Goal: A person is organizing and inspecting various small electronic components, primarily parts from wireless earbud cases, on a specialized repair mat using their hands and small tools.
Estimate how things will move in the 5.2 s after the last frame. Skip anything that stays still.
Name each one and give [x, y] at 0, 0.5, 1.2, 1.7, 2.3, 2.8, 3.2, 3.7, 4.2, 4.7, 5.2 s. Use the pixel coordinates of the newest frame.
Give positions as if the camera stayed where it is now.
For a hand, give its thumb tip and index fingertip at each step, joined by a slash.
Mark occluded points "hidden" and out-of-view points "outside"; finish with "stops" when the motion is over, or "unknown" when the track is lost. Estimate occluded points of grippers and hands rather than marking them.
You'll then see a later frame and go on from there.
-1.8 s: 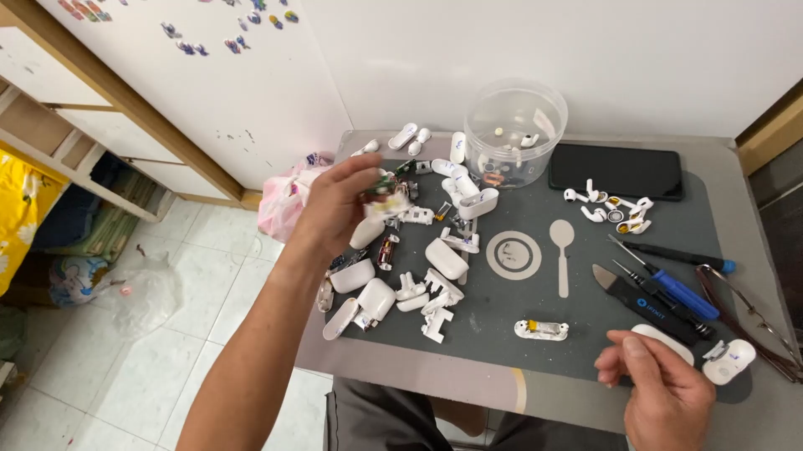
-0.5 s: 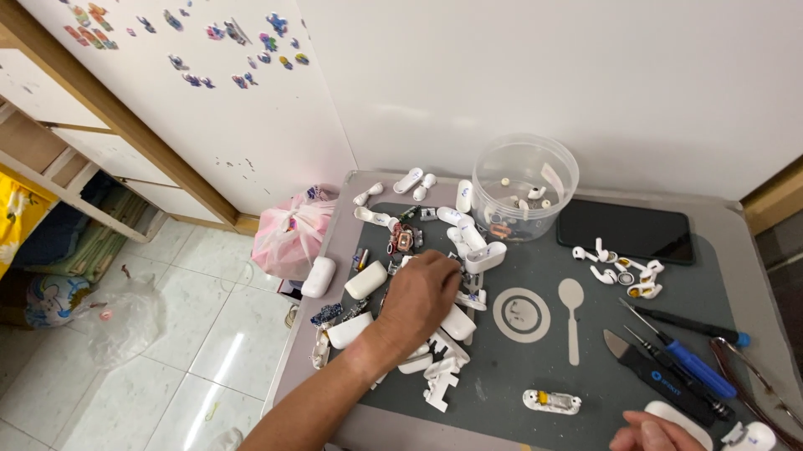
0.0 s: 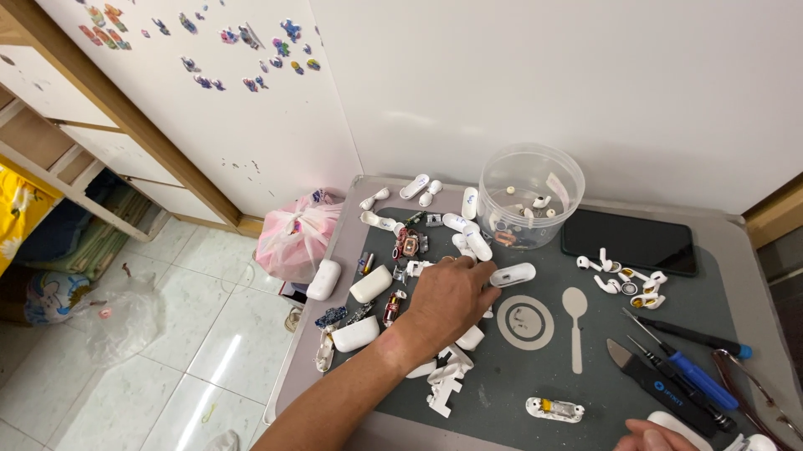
blue circuit board: [331, 317] [331, 317] [331, 317] [331, 317] [331, 317] [331, 317] [333, 319] [331, 328] [287, 351] [266, 344] [271, 355]
white case shell with hinge cutout: [512, 274] [518, 291] stops
white oval case lid: [340, 381] [340, 381] [340, 381] [340, 381] [338, 419] [356, 417] [370, 416] stops
left hand: [496, 289]/[483, 282] [476, 237]/[474, 214] [331, 298]/[339, 297] [331, 398]/[311, 371] [334, 432]/[329, 409] [401, 420]/[383, 389] [317, 333]/[323, 319] [316, 340]/[315, 334] [282, 369]/[282, 357] [267, 363]/[264, 354] [270, 378]/[269, 370]

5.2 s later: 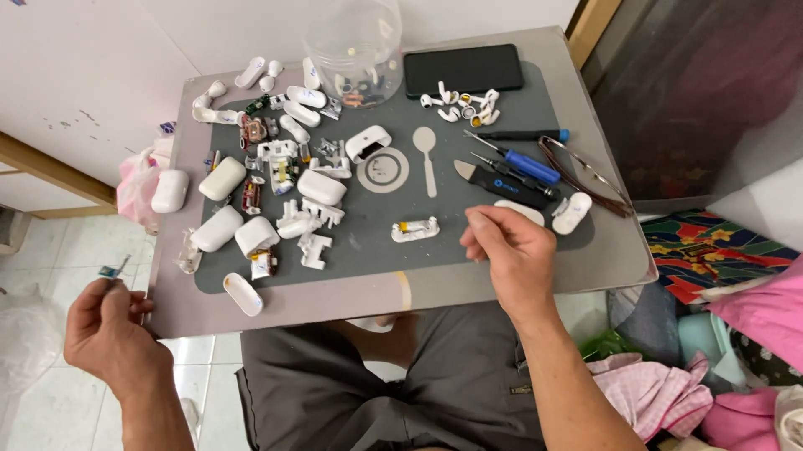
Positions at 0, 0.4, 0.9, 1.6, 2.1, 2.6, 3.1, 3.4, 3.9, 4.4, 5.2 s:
blue circuit board: [114, 272] [98, 295] [108, 300] [379, 230] [403, 201] [389, 218] [374, 261] [359, 284] [359, 290] [361, 298] [364, 295]
white insert with yellow-taped battery: [414, 229] [414, 229] [419, 233] [437, 235] [431, 237] [411, 237] stops
left hand: [123, 294]/[116, 285] [113, 308]/[93, 306] [130, 324]/[146, 320] [369, 247]/[377, 235] [390, 215]/[395, 204] [378, 232]/[380, 229] [365, 278]/[368, 270] [350, 298]/[347, 280] [350, 309]/[346, 287] [352, 315]/[352, 296] [350, 311]/[353, 288]
right hand: [474, 217]/[464, 218] [458, 225]/[458, 213] [441, 246]/[438, 204] [481, 259]/[470, 262] [426, 257]/[462, 262] [427, 239]/[435, 232] [367, 390]/[387, 359] unknown

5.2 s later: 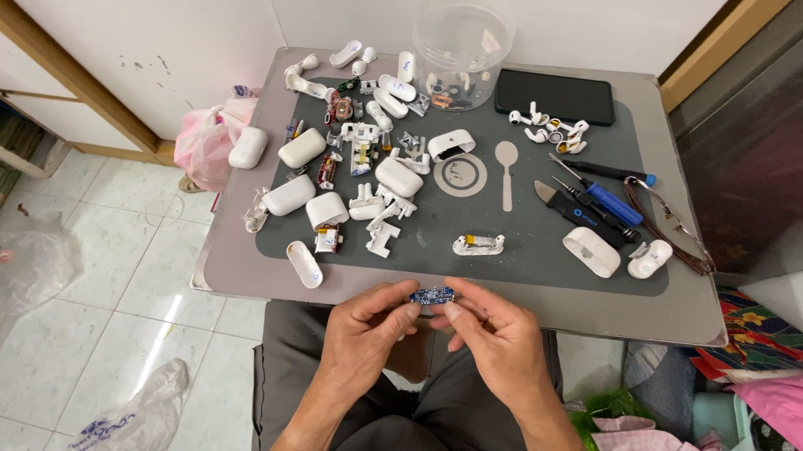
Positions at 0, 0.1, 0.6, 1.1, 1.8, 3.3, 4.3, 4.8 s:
blue circuit board: [433, 296] [435, 298] [432, 320] [404, 305] [387, 309] [253, 243] stops
black circuit board: [295, 173] [295, 173] [295, 173] [295, 173] [295, 173] [295, 173] [332, 182] [437, 180]
left hand: [417, 309]/[420, 286] [417, 303]/[422, 288] [434, 336]/[438, 306] [413, 320]/[412, 299] [387, 320]/[383, 298] [270, 197]/[269, 212] [312, 180]/[322, 175] [412, 191]/[422, 181]
right hand: [449, 309]/[444, 281] [452, 307]/[444, 289] [448, 316]/[432, 315] [423, 355]/[404, 362] [511, 239]/[513, 225] [530, 210]/[526, 206] [551, 237]/[532, 236] unknown

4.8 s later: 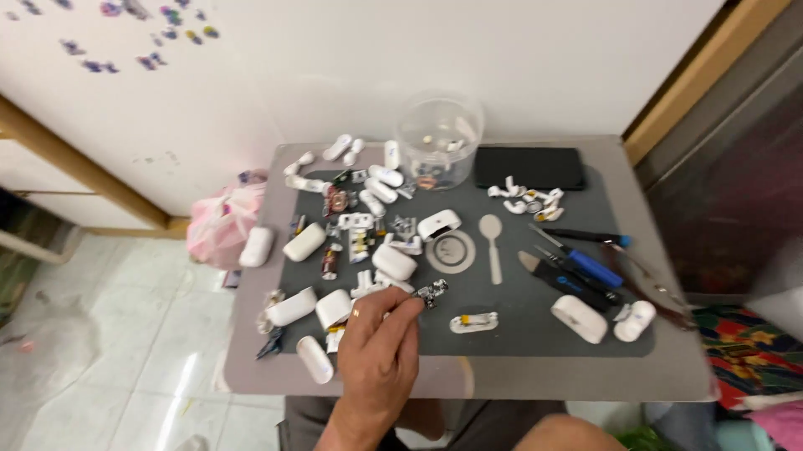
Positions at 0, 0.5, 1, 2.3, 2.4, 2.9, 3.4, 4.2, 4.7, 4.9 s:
black circuit board: [430, 292] [427, 308] [393, 327] [361, 339] stops
left hand: [409, 308]/[417, 299] [403, 324]/[419, 321] [374, 345]/[360, 321] [331, 356]/[328, 350] [328, 355]/[328, 349] [324, 352]/[330, 346] [337, 363]/[331, 342] [347, 368]/[340, 338] stops

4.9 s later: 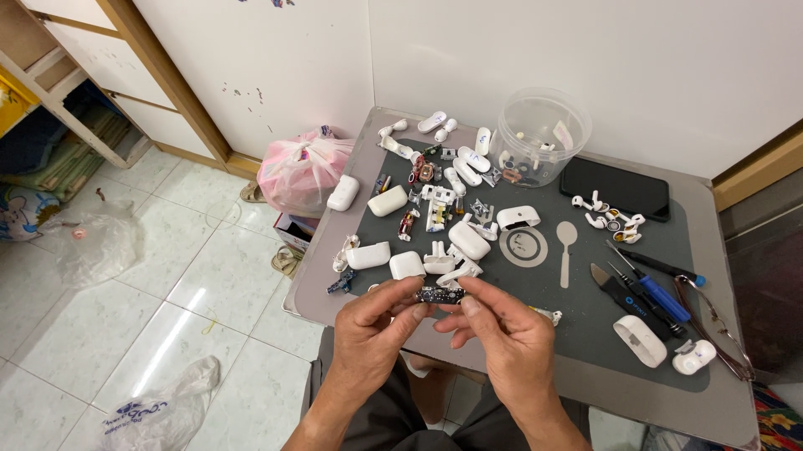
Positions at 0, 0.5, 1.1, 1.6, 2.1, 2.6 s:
black circuit board: [439, 294] [436, 289] [409, 281] [411, 281] [411, 282] [330, 252]
left hand: [423, 311]/[420, 280] [429, 288]/[433, 266] [404, 280]/[403, 253] [410, 296]/[400, 247] [410, 293]/[403, 255] [336, 259]/[325, 226]
right hand: [465, 305]/[458, 280] [455, 306]/[445, 291] [430, 297]/[421, 282] [432, 301]/[422, 287] [430, 301]/[420, 288] [465, 326]/[450, 308]

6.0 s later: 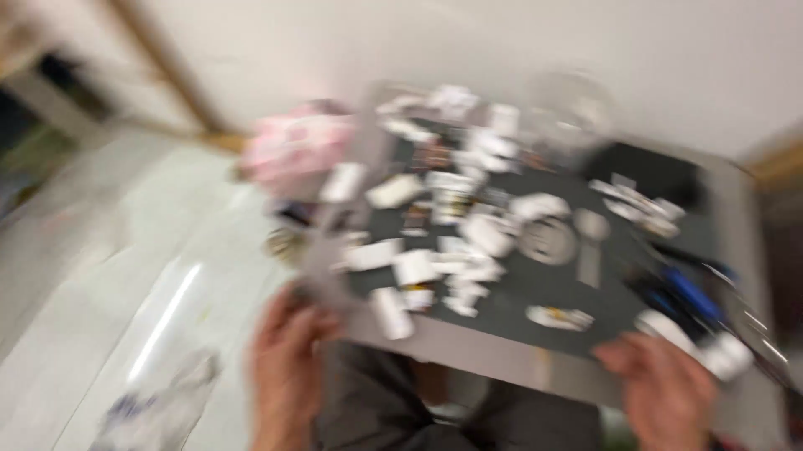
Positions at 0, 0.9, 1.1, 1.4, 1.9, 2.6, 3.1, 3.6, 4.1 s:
blue circuit board: hidden [339, 293] [335, 298] [353, 304] [364, 293] stops
narrow white plastic cover: [405, 129] [405, 129] [405, 129] [405, 129] [405, 129] [405, 129] [421, 148] [423, 149] hidden
left hand: [316, 315]/[305, 290] [328, 297]/[339, 283] [321, 305]/[336, 284] [331, 301]/[345, 286] [344, 301]/[347, 293] [446, 164]/[430, 162] [431, 144]/[437, 143] [440, 152]/[440, 127] [430, 158]/[438, 132]
right hand: [626, 348]/[641, 343] [615, 345]/[616, 324] [617, 342]/[611, 320] [607, 342]/[590, 325] [606, 346]/[584, 332] [614, 324]/[614, 316] [622, 319]/[619, 316] [629, 314]/[625, 310] [630, 314]/[625, 310]

